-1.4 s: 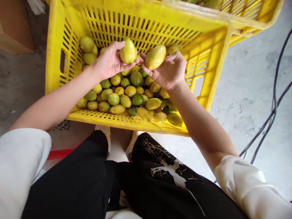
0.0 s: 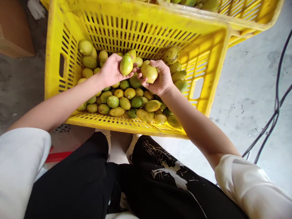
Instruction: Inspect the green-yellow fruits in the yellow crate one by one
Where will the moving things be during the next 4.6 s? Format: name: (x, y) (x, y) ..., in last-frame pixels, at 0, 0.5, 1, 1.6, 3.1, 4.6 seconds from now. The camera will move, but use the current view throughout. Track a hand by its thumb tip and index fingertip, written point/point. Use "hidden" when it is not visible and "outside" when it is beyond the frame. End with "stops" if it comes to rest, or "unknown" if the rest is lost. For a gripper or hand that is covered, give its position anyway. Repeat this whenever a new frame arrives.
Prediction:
small green-yellow lemon: (126, 64) (124, 64) (123, 71) (125, 69) (120, 73) (124, 69)
large yellow lemon: (149, 72) (149, 67) (148, 72) (148, 67) (150, 71) (143, 68)
left hand: (123, 54)/(132, 56) (123, 52)/(127, 58) (128, 61)/(130, 63) (128, 61)/(130, 59) (128, 59)/(127, 66) (121, 61)/(131, 63)
right hand: (151, 57)/(147, 62) (156, 62)/(152, 58) (149, 63)/(146, 61) (148, 59)/(148, 59) (154, 58)/(148, 57) (148, 56)/(144, 60)

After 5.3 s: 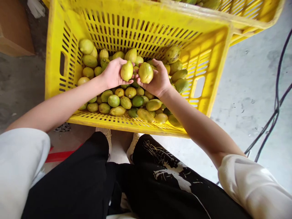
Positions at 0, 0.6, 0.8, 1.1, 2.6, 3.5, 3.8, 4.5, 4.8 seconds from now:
small green-yellow lemon: (127, 71) (123, 69) (124, 69) (126, 67) (126, 60) (125, 72) (124, 72) (125, 77) (126, 77)
left hand: (127, 61)/(135, 62) (129, 56)/(128, 61) (123, 57)/(130, 59) (126, 57)/(130, 60) (124, 53)/(131, 56) (129, 56)/(130, 59) (126, 62)/(131, 66) (131, 71)/(132, 69) (127, 68)/(131, 70)
right hand: (151, 58)/(142, 63) (146, 59)/(147, 59) (142, 63)/(145, 62) (149, 59)/(145, 61) (143, 61)/(146, 61) (145, 61)/(143, 62) (143, 64)/(138, 65) (143, 63)/(144, 66) (149, 57)/(144, 66)

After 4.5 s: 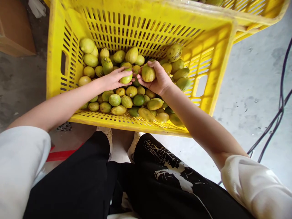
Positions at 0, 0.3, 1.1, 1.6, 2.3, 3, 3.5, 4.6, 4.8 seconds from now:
small green-yellow lemon: (126, 77) (127, 76) (125, 75) (127, 69) (126, 68) (126, 68) (125, 69) (126, 71) (128, 70)
large yellow lemon: (148, 73) (149, 72) (147, 67) (151, 66) (143, 70) (143, 71) (141, 71) (148, 70) (146, 67)
left hand: (132, 70)/(133, 68) (128, 67)/(132, 69) (130, 64)/(132, 68) (130, 62)/(132, 66) (126, 61)/(133, 60) (123, 58)/(130, 60) (130, 57)/(129, 63) (125, 63)/(131, 65) (127, 65)/(132, 62)
right hand: (144, 62)/(145, 65) (150, 56)/(145, 65) (152, 59)/(146, 60) (154, 53)/(150, 60) (144, 61)/(143, 58) (146, 60)/(145, 59) (143, 61)/(142, 63) (153, 57)/(145, 58) (153, 61)/(147, 53)

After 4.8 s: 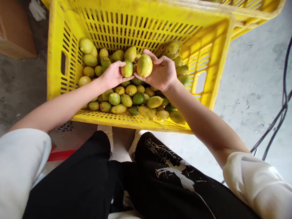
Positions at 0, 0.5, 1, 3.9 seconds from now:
small green-yellow lemon: (127, 69) (125, 72) (127, 69) (117, 69)
left hand: (125, 64)/(130, 61) (129, 66)/(131, 67) (131, 61)/(131, 63) (120, 61)/(124, 63)
right hand: (151, 59)/(145, 52) (145, 57)/(145, 59) (150, 60)/(146, 57) outside

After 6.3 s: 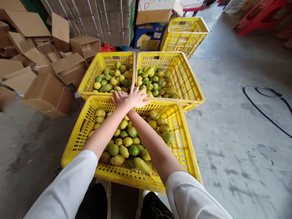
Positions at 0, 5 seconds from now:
right hand: (112, 98)/(114, 91) (115, 188)/(115, 181)

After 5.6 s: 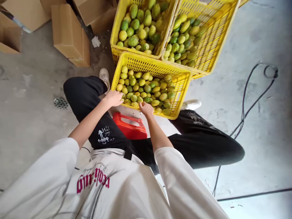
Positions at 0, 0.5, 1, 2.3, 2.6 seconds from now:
round greenish lemon: hidden hidden hidden (175, 96) (174, 90)
left hand: (122, 101)/(120, 99) (129, 88)/(128, 88) (138, 82)/(138, 85) (144, 97)/(139, 96) (160, 87)/(151, 86)
right hand: (140, 103)/(140, 106) (136, 101)/(135, 101) unknown

